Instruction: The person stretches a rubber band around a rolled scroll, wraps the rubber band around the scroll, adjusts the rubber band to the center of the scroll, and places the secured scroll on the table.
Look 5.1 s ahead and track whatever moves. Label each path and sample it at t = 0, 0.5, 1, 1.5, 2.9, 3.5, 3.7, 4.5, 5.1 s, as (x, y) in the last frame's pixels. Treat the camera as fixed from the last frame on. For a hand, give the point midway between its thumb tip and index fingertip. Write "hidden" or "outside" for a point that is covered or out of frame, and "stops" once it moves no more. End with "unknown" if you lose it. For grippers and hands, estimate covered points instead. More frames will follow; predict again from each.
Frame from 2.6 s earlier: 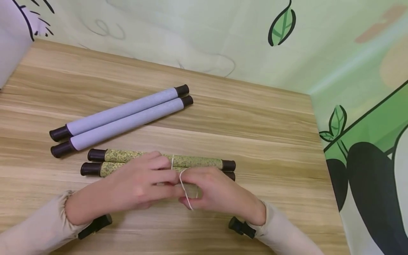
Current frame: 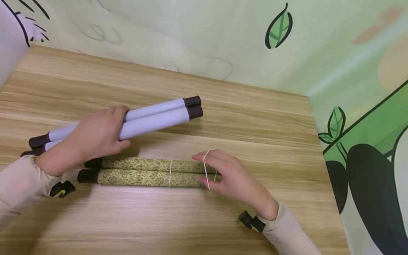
lavender rolled scroll with dark end caps: (121, 127) (123, 142) (126, 152) (130, 158) (127, 162) (134, 178) (132, 178) (132, 173) (127, 166)
white rubber band: (207, 170) (221, 163) (233, 162) (237, 163) (223, 174) (222, 201) (222, 206) (213, 203) (218, 184)
left hand: (133, 126) (146, 140) (147, 150) (148, 156) (145, 158) (153, 169) (152, 169) (151, 166) (143, 160)
right hand: (195, 165) (206, 157) (213, 153) (216, 152) (212, 156) (217, 171) (219, 177) (228, 173) (225, 165)

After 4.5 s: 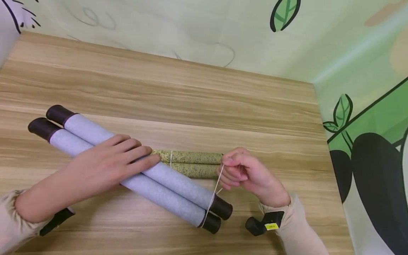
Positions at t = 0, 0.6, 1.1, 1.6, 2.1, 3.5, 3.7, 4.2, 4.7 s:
lavender rolled scroll with dark end caps: (130, 166) (125, 159) (120, 151) (126, 153) (125, 152) (129, 179) (128, 178) (127, 175) (122, 160)
white rubber band: (214, 196) (219, 177) (225, 170) (227, 164) (231, 170) (218, 221) (216, 222) (214, 218) (215, 190)
left hand: (150, 159) (142, 153) (135, 149) (137, 147) (138, 147) (138, 168) (138, 166) (140, 164) (140, 158)
right hand: (229, 166) (226, 158) (227, 151) (224, 152) (233, 155) (217, 198) (217, 193) (208, 182) (215, 174)

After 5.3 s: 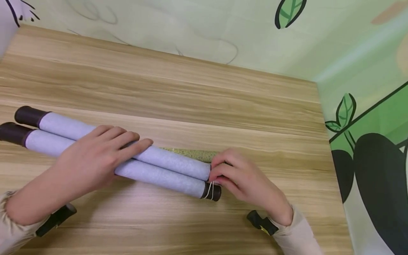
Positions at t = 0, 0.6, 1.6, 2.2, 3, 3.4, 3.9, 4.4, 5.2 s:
lavender rolled scroll with dark end caps: (119, 154) (123, 164) (125, 152) (133, 156) (136, 173) (125, 156) (140, 162) (163, 161) (158, 160)
white rubber band: (211, 189) (213, 195) (218, 175) (221, 183) (214, 205) (207, 169) (208, 185) (226, 180) (222, 177)
left hand: (138, 151) (142, 155) (144, 147) (148, 148) (148, 158) (144, 149) (158, 158) (162, 160) (161, 155)
right hand: (209, 175) (210, 166) (201, 161) (195, 198) (217, 156) (203, 168) (192, 170) (206, 166) (206, 163)

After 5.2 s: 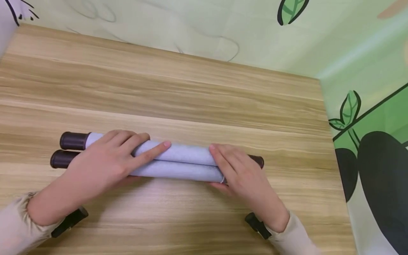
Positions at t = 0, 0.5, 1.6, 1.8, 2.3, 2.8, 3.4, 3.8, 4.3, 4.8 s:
lavender rolled scroll with dark end caps: (159, 159) (164, 161) (163, 161) (163, 161) (170, 165) (174, 166) (171, 162) (176, 166) (171, 162) (178, 152)
white rubber band: (223, 176) (222, 177) (214, 164) (215, 166) (209, 172) (203, 178) (197, 165) (192, 177) (186, 163) (192, 153)
left hand: (161, 155) (160, 160) (156, 156) (157, 157) (163, 160) (167, 160) (166, 155) (169, 159) (163, 156) (161, 148)
right hand: (207, 163) (205, 165) (209, 162) (208, 162) (196, 167) (191, 165) (192, 161) (179, 165) (204, 160) (207, 151)

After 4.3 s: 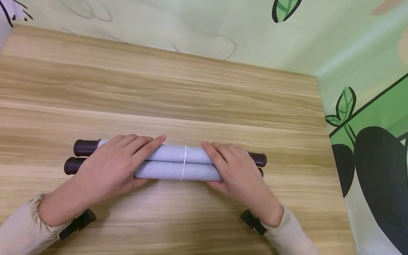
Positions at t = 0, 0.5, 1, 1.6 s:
lavender rolled scroll with dark end caps: (169, 162) (176, 151) (174, 136) (169, 131)
white rubber band: (184, 163) (190, 152) (187, 137) (181, 132)
left hand: (160, 156) (158, 148) (159, 137) (156, 133)
right hand: (202, 159) (205, 150) (203, 138) (196, 132)

